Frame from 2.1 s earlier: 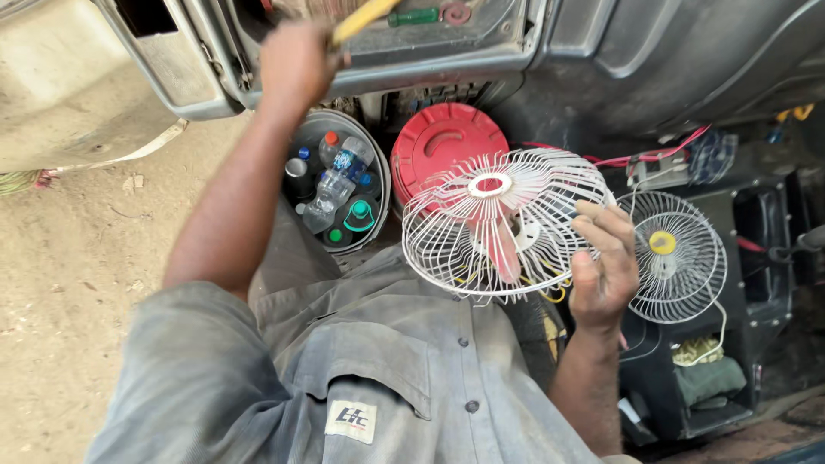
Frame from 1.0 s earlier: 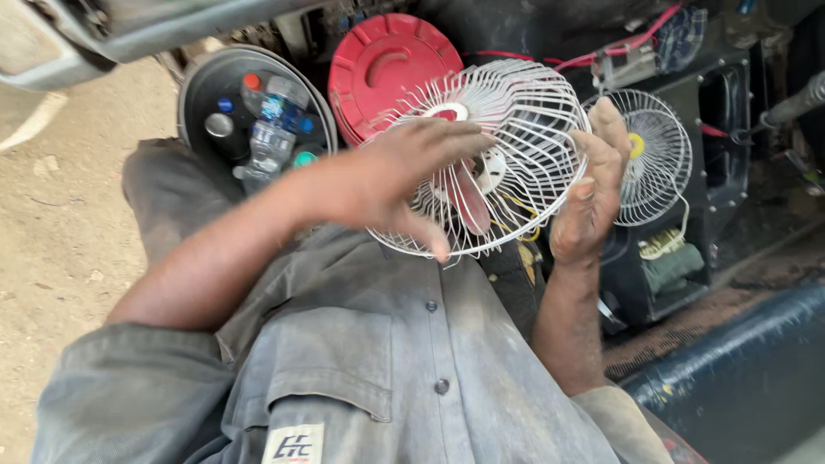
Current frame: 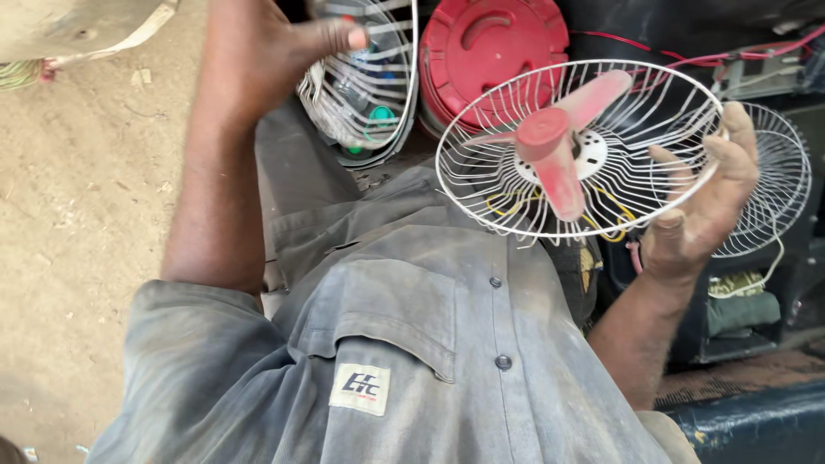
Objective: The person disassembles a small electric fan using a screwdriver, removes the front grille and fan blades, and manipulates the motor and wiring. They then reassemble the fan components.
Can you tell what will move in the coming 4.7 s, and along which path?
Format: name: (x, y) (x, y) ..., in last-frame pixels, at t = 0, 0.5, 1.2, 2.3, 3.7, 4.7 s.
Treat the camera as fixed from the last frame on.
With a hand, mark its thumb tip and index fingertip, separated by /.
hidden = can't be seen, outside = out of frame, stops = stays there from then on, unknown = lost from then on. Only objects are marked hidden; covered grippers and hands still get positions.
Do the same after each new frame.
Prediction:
small fan with pink blades, motor and rear grille: (565, 150) (557, 151) (547, 158) (545, 112) (564, 90) (573, 115)
white wire front grille: (361, 71) (338, 89) (341, 59) stops
left hand: (371, 41)/(338, 1) (391, 90)/(375, 65) (468, 92)/(470, 107) (484, 62)/(497, 35) (519, 86)/(515, 82) (490, 115)/(501, 81)
right hand: (667, 216)/(710, 143) (658, 217)/(698, 139) (706, 250)/(654, 206) (676, 177)/(722, 147) (539, 130)/(585, 101) (528, 158)/(546, 135)

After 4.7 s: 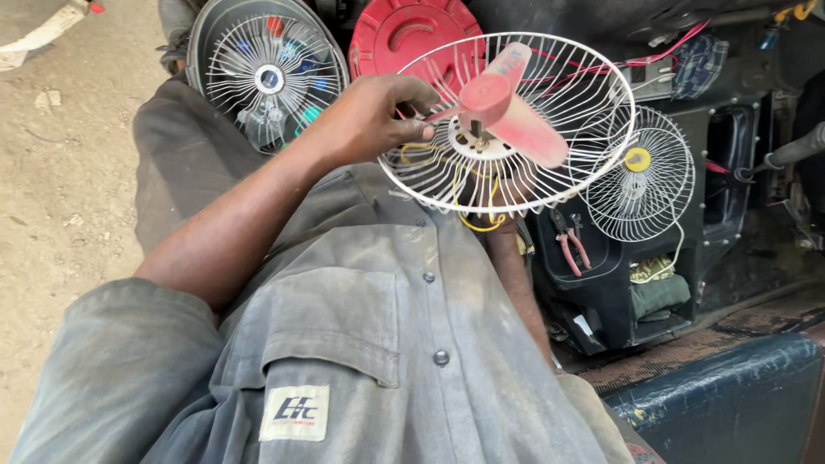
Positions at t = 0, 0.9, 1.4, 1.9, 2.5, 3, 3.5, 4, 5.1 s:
small fan with pink blades, motor and rear grille: (500, 125) (478, 84) (521, 99) (537, 124) (566, 151) (572, 147) (573, 150) (560, 140) (561, 152)
left hand: (424, 128)/(430, 96) (444, 149)/(455, 131) (493, 138)/(487, 119) (509, 169)/(518, 117) (516, 185)/(526, 143) (512, 187)/(523, 143) (514, 186)/(524, 144) (522, 164)/(514, 123) (514, 178)/(520, 129)
right hand: (466, 167)/(480, 145) (493, 167)/(484, 147) (579, 214)/(581, 205) (599, 184)/(584, 169) (580, 180)/(568, 187) (553, 189)/(537, 180) (565, 193)/(565, 174) (598, 171)/(592, 169) (571, 165)/(569, 170)

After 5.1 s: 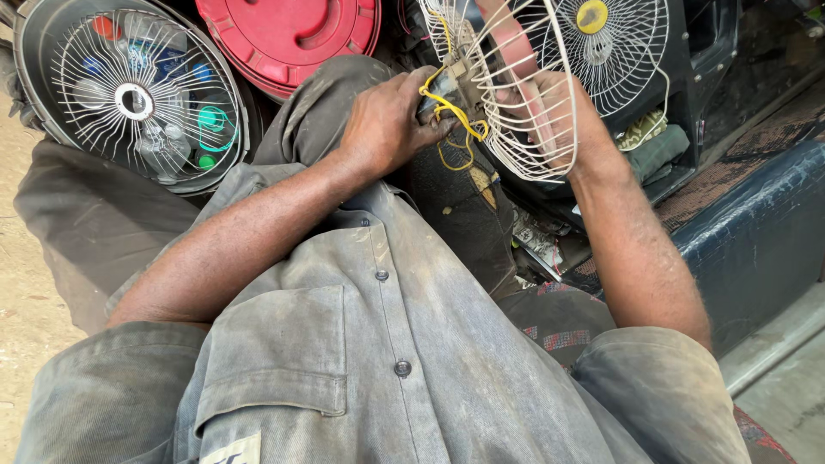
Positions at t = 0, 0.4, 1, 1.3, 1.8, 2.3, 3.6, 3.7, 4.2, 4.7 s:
small fan with pink blades, motor and rear grille: (487, 77) (465, 70) (334, 55) (325, 49) (312, 24) (229, 94) (202, 145) (211, 147) (238, 159) (226, 152)
pink-handled pliers: hidden hidden (535, 123) (530, 137) (586, 113) (417, 144) (385, 176) (396, 174) (423, 145) (432, 169)
small metal wrench: hidden hidden (546, 104) (528, 135) (528, 135) hidden hidden hidden hidden hidden
left hand: (446, 126)/(432, 68) (431, 110)/(412, 63) (323, 114)/(318, 92) (312, 117)/(312, 87) (319, 105)/(316, 92) (203, 178)/(161, 124) (185, 238)/(133, 176) (192, 241)/(135, 175) (221, 269)/(213, 212) (212, 251)/(146, 180)
right hand: (499, 93)/(501, 97) (575, 91)/(563, 96) (539, 138)/(559, 116) (541, 156)/(553, 140) (570, 138)/(574, 127) (447, 194)/(417, 158) (391, 207)/(372, 187) (401, 209)/(377, 185) (396, 126)/(379, 93) (431, 196)/(416, 180)

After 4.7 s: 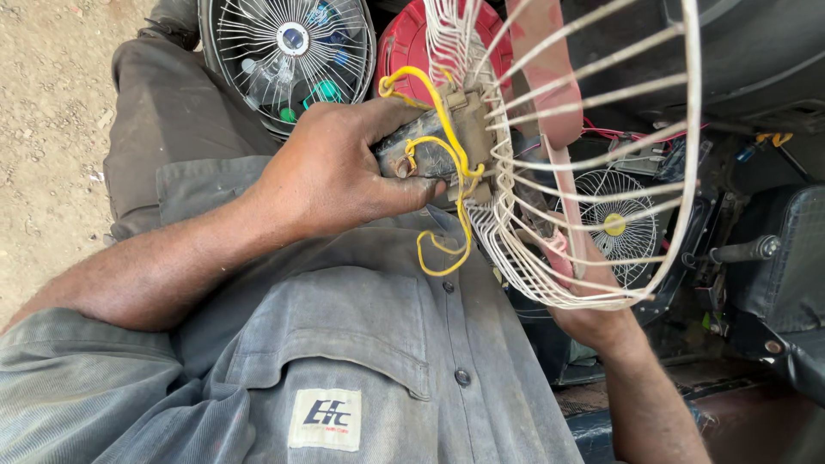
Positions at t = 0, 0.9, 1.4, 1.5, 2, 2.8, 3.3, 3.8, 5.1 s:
small fan with pink blades, motor and rear grille: (518, 144) (514, 140) (513, 137) (515, 137) (516, 140) (499, 134) (407, 67) (439, 77) (442, 119)
pink-handled pliers: (552, 242) (562, 240) (566, 237) (566, 229) (562, 232) (561, 217) hidden hidden hidden
left hand: (432, 191)/(426, 112) (433, 188)/(425, 115) (431, 180)/(421, 105) (427, 180)/(420, 105) (433, 190)/(427, 118) (423, 168)/(419, 124) (353, 112)/(342, 70) (383, 137)/(362, 76) (379, 163)/(372, 111)
right hand: (536, 259)/(533, 241) (554, 252)/(554, 226) (549, 259)/(548, 237) (558, 262)/(566, 232) (556, 240)/(554, 214) (566, 224)/(567, 191) (489, 130)/(492, 116) (521, 92)/(519, 78) (465, 128)/(436, 120)

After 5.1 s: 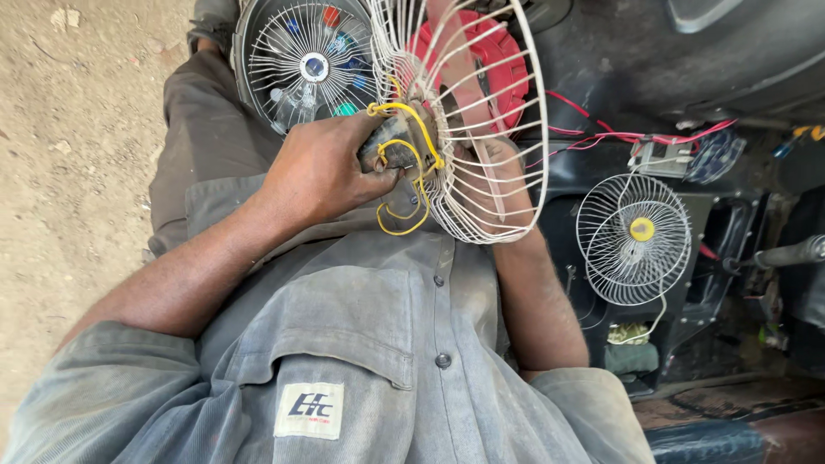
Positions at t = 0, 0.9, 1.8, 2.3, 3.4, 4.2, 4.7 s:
small fan with pink blades, motor and rear grille: (449, 129) (438, 122) (447, 150) (446, 152) (454, 155) stops
left hand: (392, 174)/(383, 128) (395, 170)/(381, 136) (414, 197)/(400, 150) (410, 198)/(395, 155) (409, 204)/(400, 154) (417, 203)/(397, 164) (417, 204)/(398, 157)
right hand: (471, 135)/(444, 130) (475, 143)/(459, 156) (464, 167)/(448, 179) (460, 167)/(445, 181) (467, 175)/(448, 175) (471, 170)/(447, 175) (472, 168)/(449, 172)

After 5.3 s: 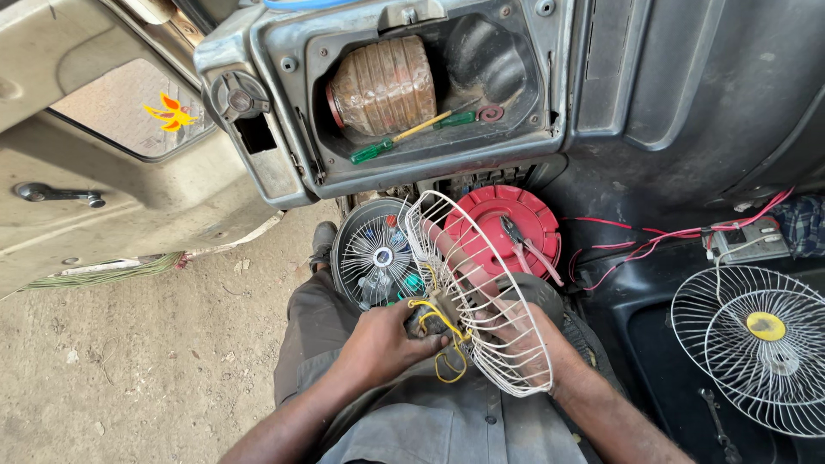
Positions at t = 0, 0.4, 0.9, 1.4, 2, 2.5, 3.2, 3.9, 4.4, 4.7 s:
small fan with pink blades, motor and rear grille: (470, 299) (473, 296) (473, 295) (472, 298) (470, 296) (471, 291) (472, 285) (469, 288) (468, 286) (467, 282)
left hand: (443, 342)/(421, 319) (439, 345)/(421, 303) (445, 342)/(424, 304) (448, 341)/(426, 317) (441, 347)/(423, 303) (444, 340)/(424, 302) (447, 339)/(428, 314) (447, 341)/(428, 312) (444, 342)/(424, 294) (448, 338)/(426, 302)

